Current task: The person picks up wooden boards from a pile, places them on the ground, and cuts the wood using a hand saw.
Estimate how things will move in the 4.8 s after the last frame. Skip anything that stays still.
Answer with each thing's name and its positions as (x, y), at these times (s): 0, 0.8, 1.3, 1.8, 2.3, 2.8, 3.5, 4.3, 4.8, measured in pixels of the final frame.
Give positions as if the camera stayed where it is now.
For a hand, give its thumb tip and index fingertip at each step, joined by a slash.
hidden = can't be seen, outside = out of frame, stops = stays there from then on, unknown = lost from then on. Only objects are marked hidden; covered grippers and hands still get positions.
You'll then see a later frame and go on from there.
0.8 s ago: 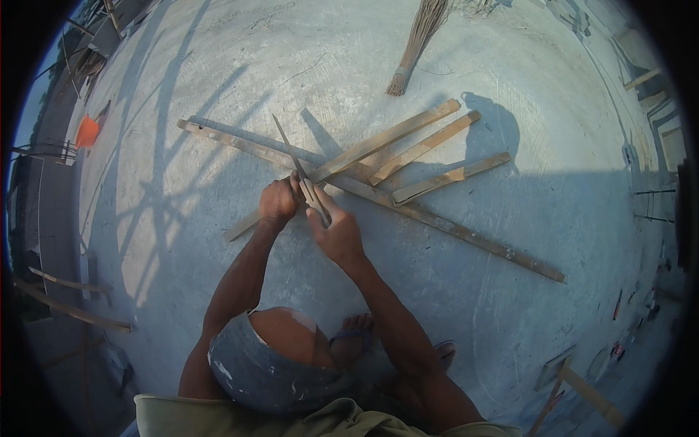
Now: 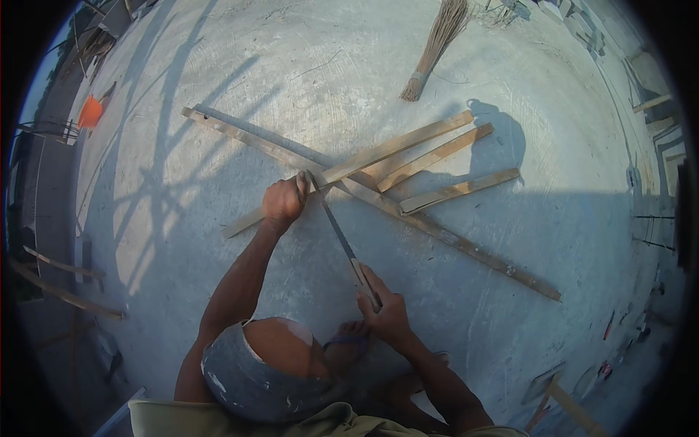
hand saw: (347, 249) (322, 180) (319, 176) (340, 215) (323, 183) (314, 155) (330, 193) (334, 196) (342, 213)
light wooden board: (347, 168) (357, 163) (347, 157) (351, 155) (345, 151) (350, 152) (335, 154) (337, 150) (327, 149)
left hand: (303, 171)/(300, 187) (312, 170)/(308, 180) (312, 183)/(299, 172) (317, 187)/(302, 182) (318, 181)/(303, 178) (318, 178)/(306, 172) (312, 179)/(297, 178) (310, 183)/(303, 174) (304, 185)/(298, 175)
right hand: (353, 281)/(361, 249) (328, 216)/(340, 184) (326, 217)/(334, 192) (347, 259)/(356, 228) (334, 223)/(342, 195) (324, 181)/(332, 159) (341, 226)/(346, 200) (347, 233)/(353, 203) (355, 248)/(358, 222)

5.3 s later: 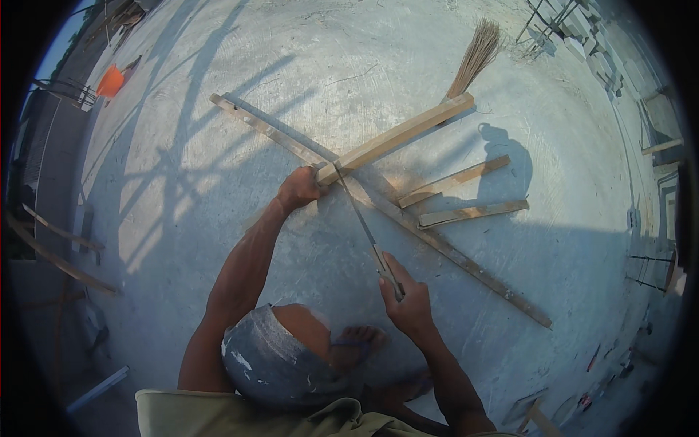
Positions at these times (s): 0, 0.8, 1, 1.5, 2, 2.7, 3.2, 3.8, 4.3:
hand saw: (368, 233) (339, 157) (358, 216) (351, 202) (342, 170) (366, 228) (359, 212) (368, 227) (365, 217)
right hand: (378, 267)/(385, 238) (346, 176)/(351, 160) (370, 254)/(376, 230) (359, 233)/(365, 213) (349, 195)/(355, 177) (375, 266)/(381, 237) (367, 244)/(373, 221) (376, 262)/(383, 238) (371, 243)/(379, 220)

